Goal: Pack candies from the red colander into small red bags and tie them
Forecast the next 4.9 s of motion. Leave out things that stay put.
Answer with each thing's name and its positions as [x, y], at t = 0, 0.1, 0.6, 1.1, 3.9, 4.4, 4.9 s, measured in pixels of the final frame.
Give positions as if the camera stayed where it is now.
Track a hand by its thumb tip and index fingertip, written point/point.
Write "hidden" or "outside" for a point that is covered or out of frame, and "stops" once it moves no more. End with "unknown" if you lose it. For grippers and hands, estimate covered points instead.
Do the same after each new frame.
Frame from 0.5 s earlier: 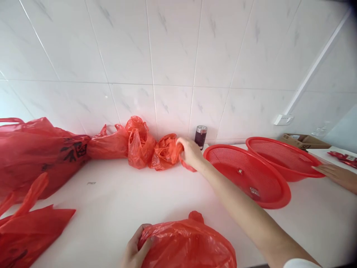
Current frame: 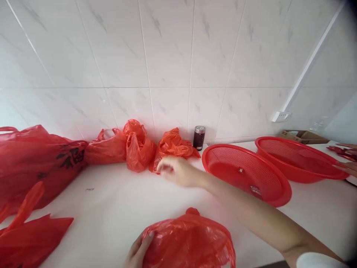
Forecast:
small red plastic bag: [187, 256] [187, 257] [178, 249] [194, 246] hidden [189, 224] [183, 224]
bunch of red candy packets: [251, 189] [251, 189] [251, 189] [240, 187] [200, 221] stops
small red and white candy: [241, 170] [241, 170] [241, 170] [241, 170] [233, 176] [186, 197] [183, 203]
right hand: [166, 175]/[159, 174] [167, 235]/[162, 238] [222, 253]/[202, 240] [243, 199]/[236, 192] [231, 179]/[231, 177] [184, 203]/[178, 196] [234, 232]/[236, 234]

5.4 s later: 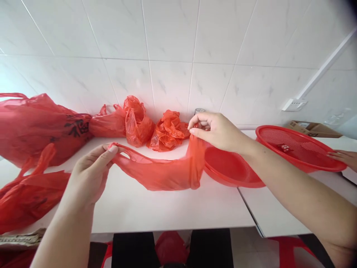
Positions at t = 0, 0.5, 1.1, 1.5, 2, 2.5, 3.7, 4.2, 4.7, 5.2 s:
small red plastic bag: [165, 171] [153, 181] [153, 183] [159, 177] [153, 193] [160, 195] [167, 183] [167, 184] [161, 182] [167, 180]
right hand: [195, 126]/[193, 127] [167, 145]/[164, 147] [168, 155]/[167, 150] [163, 146]/[154, 148] [168, 165]/[178, 172] [179, 174]/[184, 173] [182, 172]/[181, 172] [184, 173]/[182, 172] [184, 172]/[185, 170] [185, 170]/[186, 170]

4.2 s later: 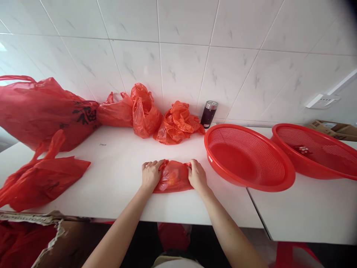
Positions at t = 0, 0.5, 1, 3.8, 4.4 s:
left hand: [161, 166]/[166, 162] [141, 157]/[142, 168] [164, 158]/[165, 153] unknown
right hand: [191, 168]/[189, 167] [191, 167]/[192, 165] [193, 165]/[194, 165] [199, 199]/[199, 203] [202, 208]/[201, 209]

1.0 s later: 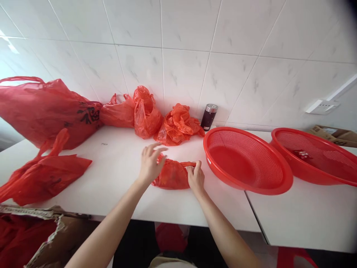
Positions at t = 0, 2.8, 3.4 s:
right hand: [191, 166]/[193, 166] [197, 200]/[197, 204] [199, 208]/[199, 210]

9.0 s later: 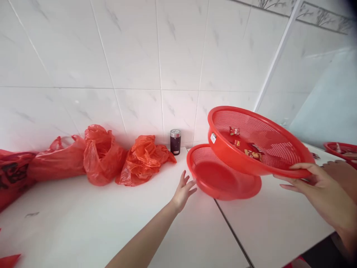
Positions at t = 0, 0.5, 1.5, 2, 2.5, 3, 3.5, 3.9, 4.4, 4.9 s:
small red plastic bag: hidden hidden [139, 208] [124, 212] [131, 222] [123, 242] [131, 238] [132, 257] [127, 235] [116, 256]
red plastic colander: [258, 143] [178, 230] [203, 179] stops
crumpled bunch of red bags: [144, 160] [149, 153] [144, 162] stops
left hand: [193, 179]/[185, 171] [146, 160]/[145, 154] [126, 224]/[136, 201] [94, 222]/[101, 191] [114, 234]/[115, 218] [105, 262]/[110, 226] unknown
right hand: [284, 175]/[289, 169] [230, 261]/[237, 247] [145, 237]/[136, 236] [144, 220]/[142, 199] [140, 233]/[140, 212] [143, 252]/[137, 242] [152, 235]/[151, 218] outside/[137, 253] [155, 253]/[152, 213] [167, 251]/[159, 216]

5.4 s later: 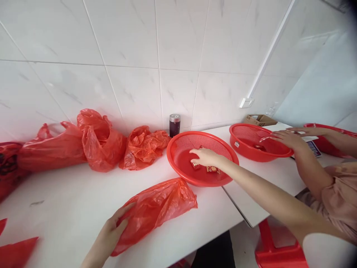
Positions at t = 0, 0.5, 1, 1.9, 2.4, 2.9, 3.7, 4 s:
small red plastic bag: [156, 210] [167, 211] [166, 216] [155, 217] [168, 213] [162, 218] [161, 214] [154, 200]
bunch of red wrapped candies: [196, 162] [203, 154] [197, 151] [158, 200] [165, 199] [165, 199] [165, 199] hidden
pair of red and gold candies: [213, 169] [213, 169] [213, 169] [213, 169] [213, 171] [172, 192] [160, 217] hidden
left hand: [132, 218]/[136, 202] [135, 210]/[141, 203] [131, 209]/[146, 199] [138, 211]/[135, 193] [145, 218]/[143, 197] [138, 212]/[132, 194] [127, 222]/[123, 236] [102, 180]/[102, 186]
right hand: [193, 163]/[189, 155] [200, 156]/[196, 148] [195, 156]/[191, 151] [176, 203]/[155, 206] [213, 176]/[209, 168] [175, 190]/[173, 189] [205, 205]/[202, 196] [200, 153]/[201, 146]

